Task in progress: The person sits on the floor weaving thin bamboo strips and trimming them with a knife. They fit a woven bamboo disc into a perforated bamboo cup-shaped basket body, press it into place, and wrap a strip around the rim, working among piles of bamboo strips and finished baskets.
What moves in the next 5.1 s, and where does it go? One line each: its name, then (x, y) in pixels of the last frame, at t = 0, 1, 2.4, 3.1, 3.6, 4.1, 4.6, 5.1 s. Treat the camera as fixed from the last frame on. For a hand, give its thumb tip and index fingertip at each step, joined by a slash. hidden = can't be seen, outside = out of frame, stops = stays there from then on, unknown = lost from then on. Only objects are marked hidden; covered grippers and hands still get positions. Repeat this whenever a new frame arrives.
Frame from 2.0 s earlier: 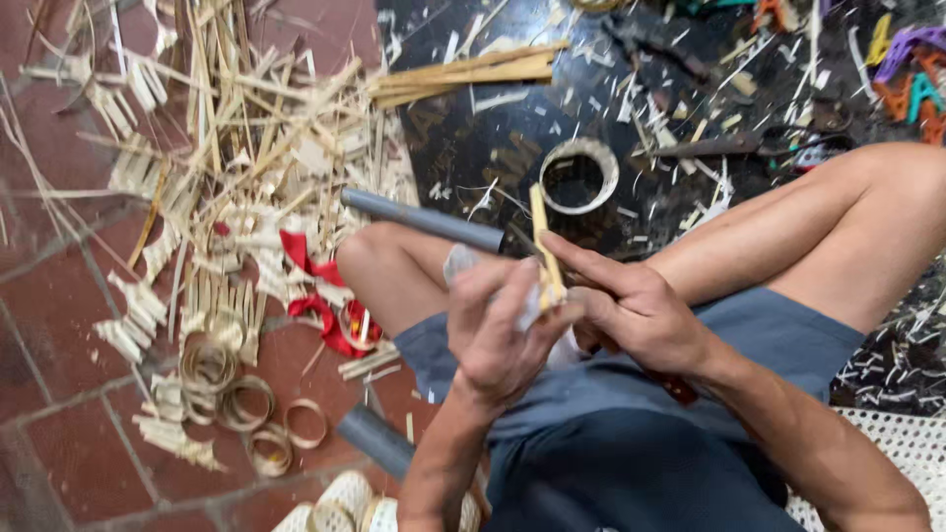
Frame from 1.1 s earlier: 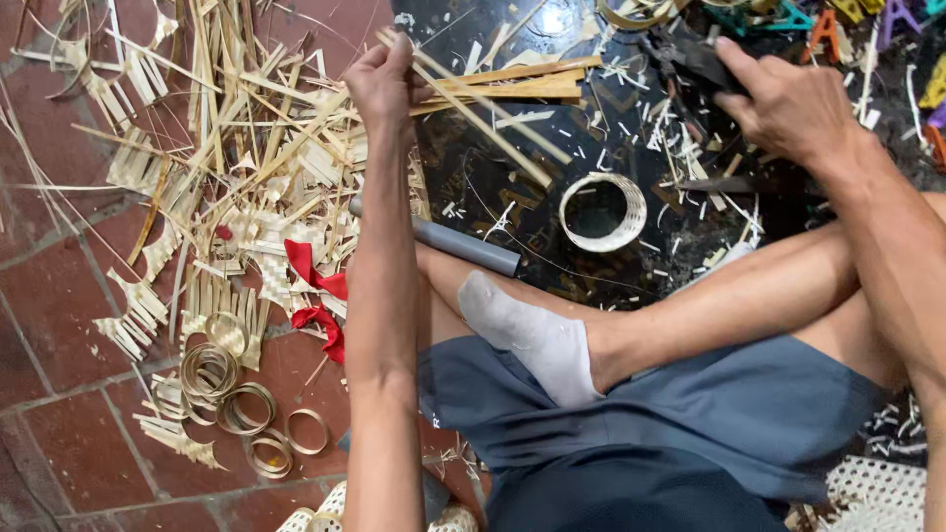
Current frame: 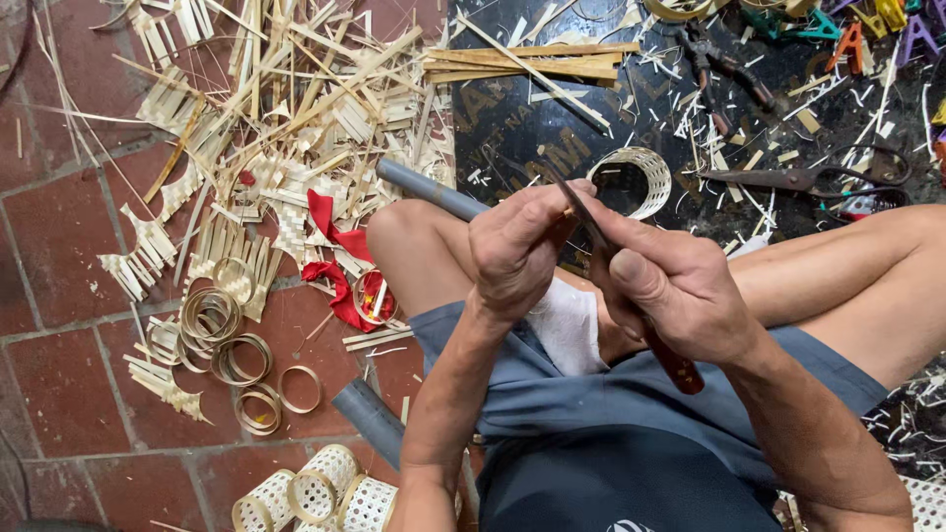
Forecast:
knife with red handle: (610, 266) (597, 272) (813, 109) (865, 139) stops
gray plastic pipe: (440, 195) (440, 195) (440, 195) (440, 195) (481, 212) (553, 165) (574, 223) (691, 388)
thin pale bamboo strip: (559, 185) (546, 192) (456, 162) (685, 140) (835, 155) (747, 223) (748, 341) (632, 295)
left hand: (565, 205)/(575, 191) (542, 198)/(550, 179) (341, 107)/(341, 104) (431, 142)/(433, 141) (448, 229)/(444, 202) (530, 231)/(539, 202) (542, 243)/(582, 249) (602, 381)/(621, 374)
right hand: (624, 265)/(582, 201) (575, 219)/(549, 182) (789, 115)/(805, 73) (682, 200)/(682, 190) (759, 174)/(744, 172) (681, 208)/(673, 220) (809, 384)/(790, 351) (621, 166)/(607, 186)

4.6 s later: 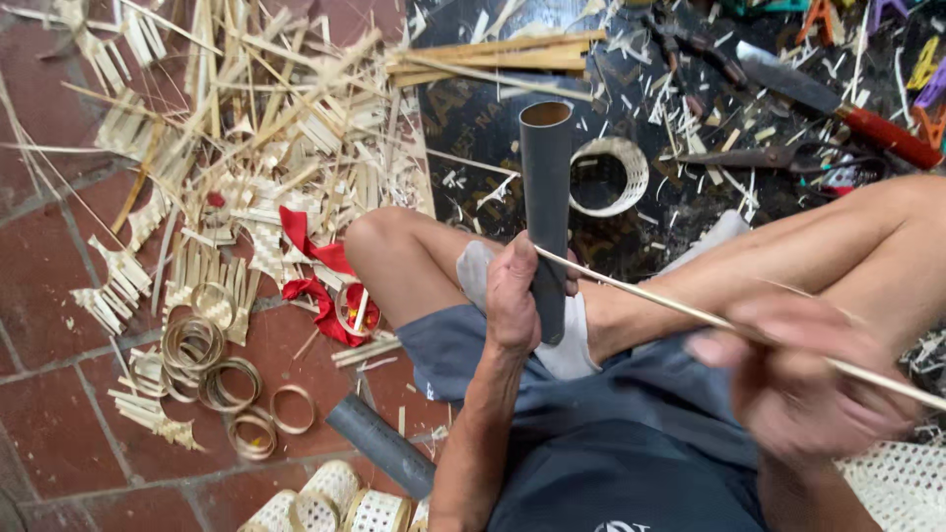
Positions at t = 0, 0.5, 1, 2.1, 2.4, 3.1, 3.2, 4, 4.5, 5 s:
gray plastic pipe: (547, 222) (674, 390) (572, 271) (625, 279) (633, 309) (431, 257) (425, 271) (422, 240) (568, 247) (584, 248)
thin pale bamboo strip: (732, 327) (614, 287) (607, 305) (592, 295) (610, 319) (488, 147) (503, 118) hidden hidden hidden
thin pale bamboo strip: (498, 78) (498, 78) (498, 78) (498, 78) (498, 78) (498, 78) (498, 78) (567, 103) (756, 255) (647, 281)
left hand: (521, 240)/(563, 242) (589, 378)/(608, 367) (535, 279)/(574, 276) (575, 299)/(591, 290) (588, 314)/(613, 327) (411, 272)/(457, 251) (412, 275)/(453, 253) (435, 255)/(468, 242) (535, 259)/(581, 268) (536, 260)/(586, 268)
right hand: (793, 368)/(773, 336) (595, 155)/(583, 177) (689, 352)/(666, 339) (619, 305)/(641, 279) (632, 326)/(624, 276) (494, 246)/(479, 227) (486, 199)/(465, 189) (562, 105)/(565, 112) (697, 242)/(706, 249) (821, 244)/(793, 251)

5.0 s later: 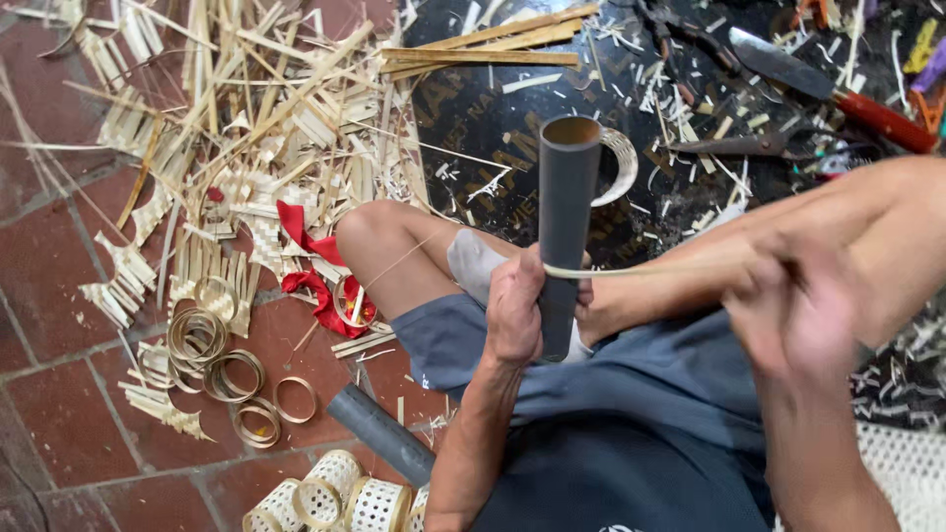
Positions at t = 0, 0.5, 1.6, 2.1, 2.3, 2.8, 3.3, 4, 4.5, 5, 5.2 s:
gray plastic pipe: (563, 236) (601, 234) (633, 247) (564, 250) (501, 229) (290, 166) (337, 171) stops
dark cutting pliers: (677, 35) (677, 35) (677, 35) (677, 35) (677, 35) (677, 35) (641, 111) (586, 230) (555, 287) (547, 304) (540, 314)
thin pale bamboo strip: (636, 270) (574, 280) (610, 266) (560, 253) (491, 261) (451, 203) (457, 236) (429, 249) (426, 268) (421, 273) (419, 276)
left hand: (525, 251)/(576, 258) (557, 259)/(567, 253) (590, 280)/(597, 251) (538, 260)/(580, 276) (481, 257)/(505, 258) (297, 163)/(294, 178) (451, 248)/(453, 231) (499, 245)/(507, 228) (502, 275)/(504, 272) (494, 288)/(493, 290) (489, 299)/(487, 301)
right hand: (812, 231)/(784, 238) (583, 340)/(590, 319) (641, 284)/(686, 248) (590, 294)/(612, 218) (518, 273)/(512, 257) (479, 220)/(475, 203) (606, 63)/(638, 24) (613, 271)/(584, 204) (584, 321)/(540, 291) (566, 341)/(538, 321) (566, 347)/(529, 315)

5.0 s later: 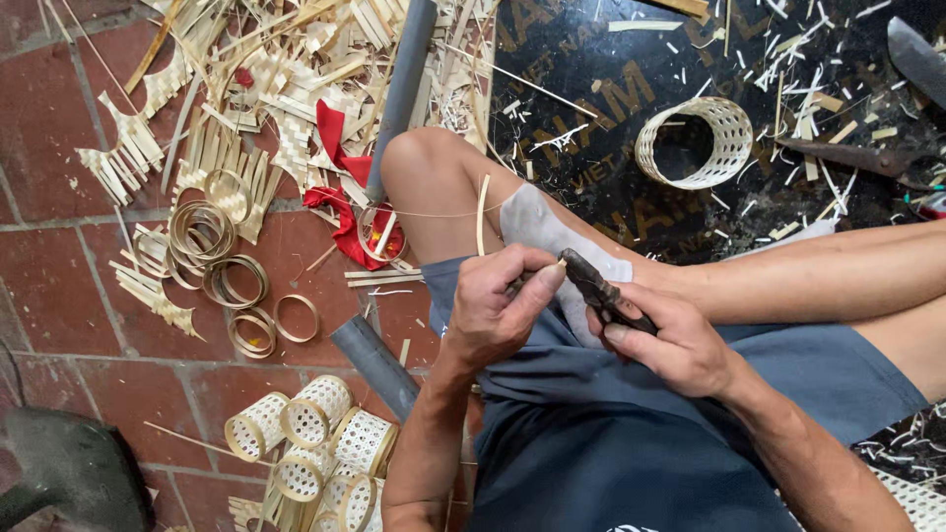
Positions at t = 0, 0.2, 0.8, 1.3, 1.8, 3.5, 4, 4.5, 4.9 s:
dark cutting pliers: (603, 297) (591, 306) (692, 272) (676, 293) (648, 310) (798, 22) (802, 38) (806, 56) (806, 56)
thin pale bamboo strip: (482, 236) (478, 239) (499, 255) (529, 225) (528, 230) (550, 172) (572, 148) (539, 105) (719, 153)
left hand: (556, 270)/(553, 271) (547, 281)/(542, 281) (367, 194)/(401, 182) (612, 271)/(620, 265) (609, 291)/(610, 283) (450, 192)/(473, 193) (445, 67)/(464, 74) (371, 79)/(393, 78) (515, 73)/(545, 72)
right hand: (610, 339)/(583, 311) (608, 345)/(574, 302) (683, 310)/(687, 248) (680, 323)/(705, 254) (649, 347)/(637, 307) (762, 60)/outside unknown

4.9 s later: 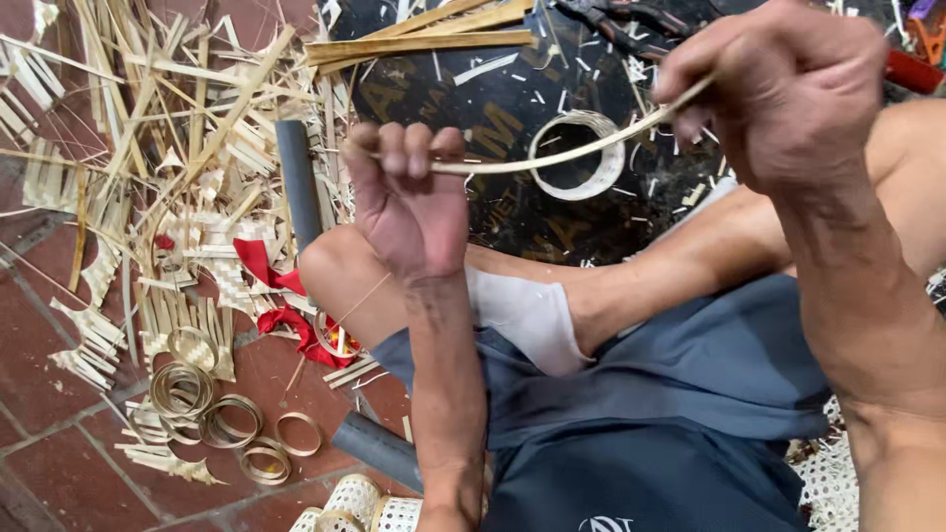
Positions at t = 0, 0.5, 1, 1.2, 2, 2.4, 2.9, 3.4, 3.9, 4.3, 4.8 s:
perforated bamboo basket body: (576, 155) (576, 155) (576, 155) (576, 155) (585, 183) (543, 160) (548, 167) (557, 171) (577, 194) (577, 194) (565, 189)
thin pale bamboo strip: (547, 160) (762, 89) (754, 124) (780, 109) (777, 89) (758, 135) (640, 181) (687, 163) (654, 187) (641, 248) (571, 155)
left hand: (347, 159)/(371, 148) (492, 167)/(488, 157) (480, 150)/(478, 138) (574, 176)/(554, 169) (523, 229)/(527, 211) (496, 208)/(512, 179) (467, 236)/(477, 206) (519, 169)/(510, 141) (498, 261)/(505, 238) (503, 289)/(515, 279) (553, 254)/(566, 239)
right hand: (762, 47)/(700, 74) outside/(900, 139) outside/(900, 153) outside/(915, 140) outside outside/(930, 44) (818, 82)/(769, 102) (867, 65)/(815, 81) (808, 78)/(763, 103) (804, 212)/(753, 217) (613, 250)/(607, 236)

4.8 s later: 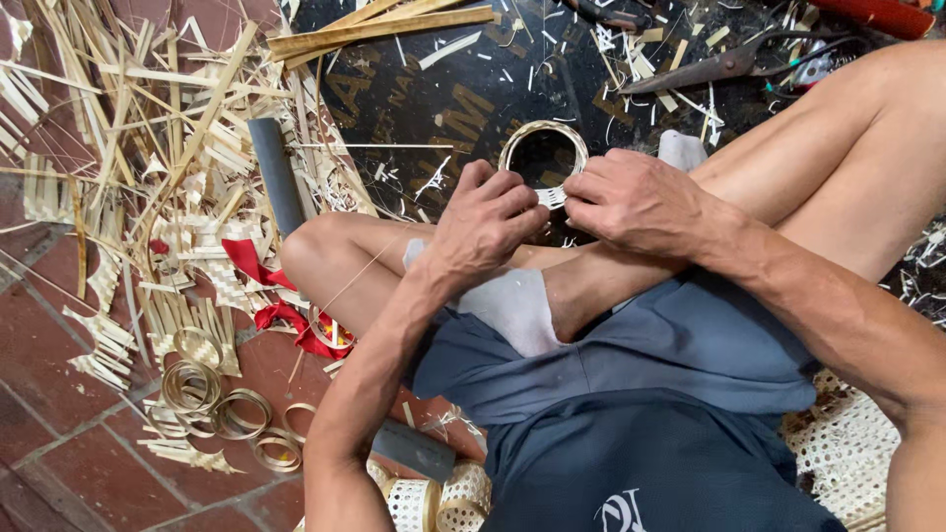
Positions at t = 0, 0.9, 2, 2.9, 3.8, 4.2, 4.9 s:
perforated bamboo basket body: (542, 163) (537, 166) (548, 162) (545, 182) (534, 182) (529, 176) (528, 187)
thin pale bamboo strip: (542, 127) (542, 131) (543, 129) (542, 143) (505, 164) (534, 146) (532, 150)
left hand: (531, 230)/(542, 214) (535, 204)/(534, 205) (535, 228)/(534, 214) (534, 246)/(547, 221) (514, 244)/(540, 212) (516, 241)/(533, 209) (543, 262)/(550, 224)
right hand: (592, 222)/(586, 208) (587, 227)/(579, 211) (564, 203)/(567, 201) (566, 210)/(572, 209) (506, 152)/(525, 139) (520, 131)/(514, 104) (591, 195)/(580, 174)

